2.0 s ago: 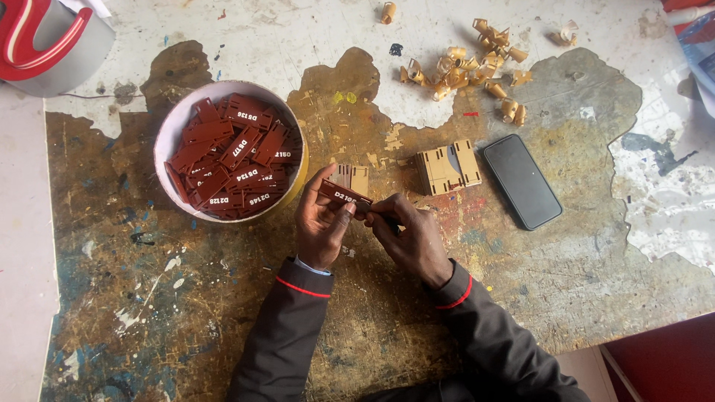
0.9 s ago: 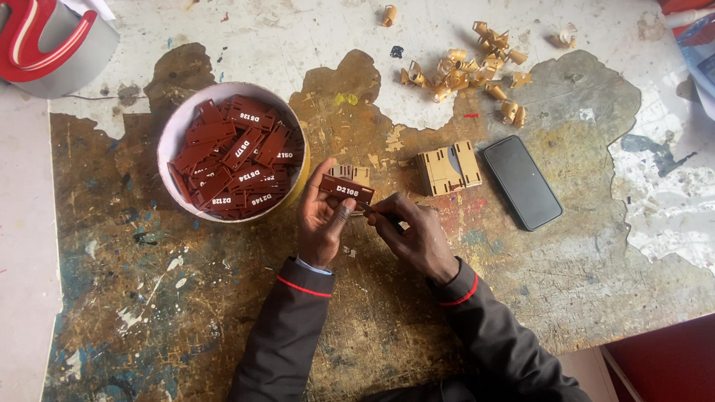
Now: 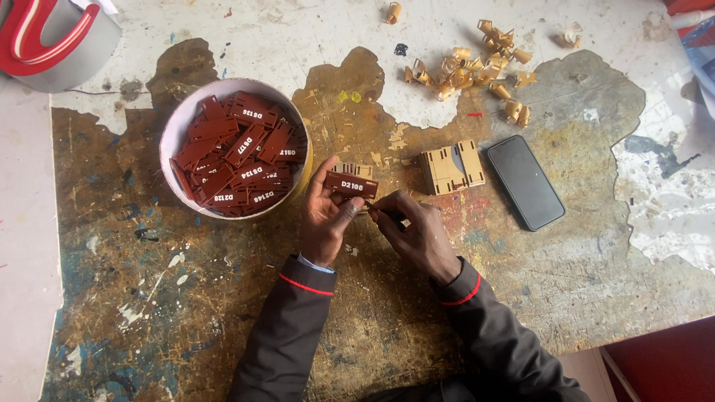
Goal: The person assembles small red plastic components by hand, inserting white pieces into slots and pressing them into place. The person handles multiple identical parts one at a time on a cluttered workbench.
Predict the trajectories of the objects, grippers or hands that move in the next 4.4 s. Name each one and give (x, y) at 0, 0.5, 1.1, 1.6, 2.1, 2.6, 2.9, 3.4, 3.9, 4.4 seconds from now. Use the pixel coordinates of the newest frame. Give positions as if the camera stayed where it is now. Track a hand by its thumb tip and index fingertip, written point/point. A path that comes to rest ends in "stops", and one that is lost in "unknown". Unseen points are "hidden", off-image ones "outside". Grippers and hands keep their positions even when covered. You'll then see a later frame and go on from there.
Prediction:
red plastic tag marked D2 108: (351, 185) (349, 188) (352, 197) stops
left hand: (360, 201)/(334, 158) (355, 198)/(330, 160) (352, 204)/(337, 164) (354, 203)/(340, 166) (356, 204)/(344, 170) (356, 206)/(346, 173) (357, 205)/(347, 173) (357, 203)/(344, 168) stops

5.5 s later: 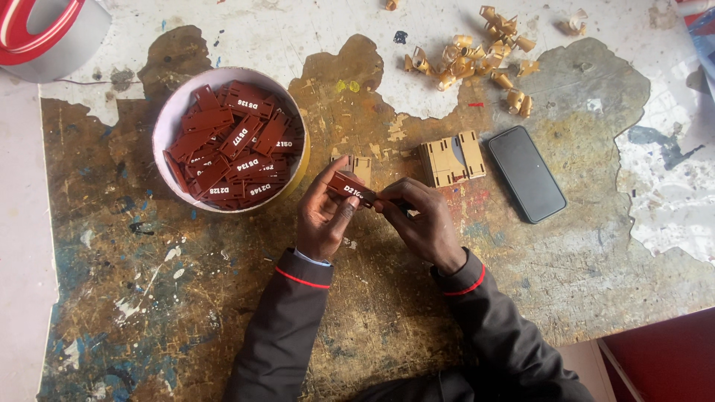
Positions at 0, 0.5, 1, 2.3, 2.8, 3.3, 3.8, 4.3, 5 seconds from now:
red plastic tag marked D2 108: (352, 190) (351, 191) (350, 183) (366, 186) (364, 191) (363, 190) (363, 186) (343, 188) (277, 128)
utility knife with teal, black and red handle: (404, 207) (401, 212) (400, 212) (410, 211) (408, 213) (407, 212) (405, 223) (396, 228) (409, 209)
left hand: (354, 198)/(341, 158) (354, 198)/(342, 160) (348, 194)/(332, 154) (363, 200)/(357, 160) (367, 200)/(361, 173) (364, 199)/(358, 179) (349, 199)/(366, 166) (331, 190)/(352, 165) (360, 189)/(352, 164)
right hand: (376, 202)/(377, 200) (376, 204)/(374, 204) (375, 206)/(373, 205) (386, 197)/(395, 176) (382, 202)/(390, 187) (382, 201)/(390, 186) (380, 203)/(384, 207) (367, 213)/(367, 216) (383, 198)/(389, 199)

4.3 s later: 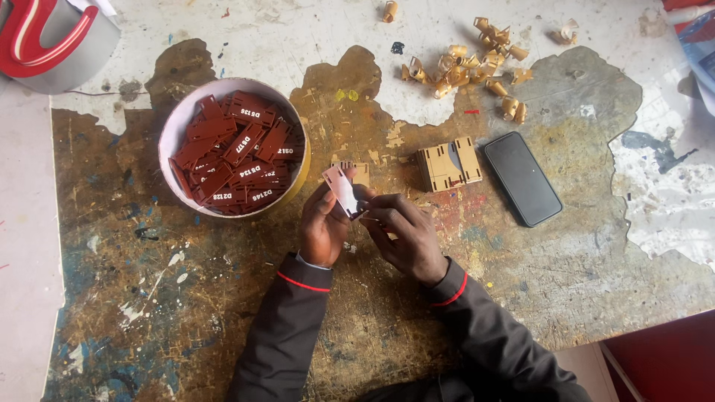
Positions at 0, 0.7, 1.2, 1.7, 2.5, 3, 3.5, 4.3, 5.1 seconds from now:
red plastic tag marked D2 108: (342, 193) (278, 135) stops
utility knife with teal, black and red handle: (393, 231) (406, 213) (400, 200) (399, 199) (400, 197) (390, 210) (389, 215) (392, 237) (392, 238)
slotted tag with tan paper backing: (360, 184) (360, 184) (358, 186) (355, 182) (353, 190) (355, 205) (343, 200) (351, 209) (351, 207)
left hand: (330, 195)/(351, 171) (359, 194)/(351, 169) (367, 199)/(350, 185) (343, 192)/(347, 193) (347, 196)/(343, 192) (357, 210)/(365, 199) (348, 193)/(354, 198) (357, 203)/(366, 197) (355, 202)/(365, 196)
right hand: (365, 216)/(365, 219) (381, 202)/(386, 203) (380, 199)/(389, 187) (381, 198)/(388, 187) (381, 196)/(389, 185) (369, 212)/(377, 200) (370, 212)/(362, 205) (375, 210)/(366, 207) (376, 211)/(369, 205)

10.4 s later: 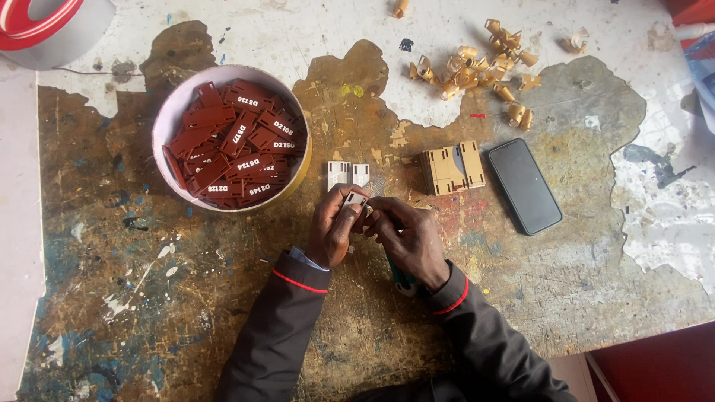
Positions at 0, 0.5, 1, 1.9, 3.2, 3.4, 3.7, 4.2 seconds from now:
utility knife with teal, black and red handle: (391, 243) (392, 244) (392, 242) (390, 238) (390, 216) stops

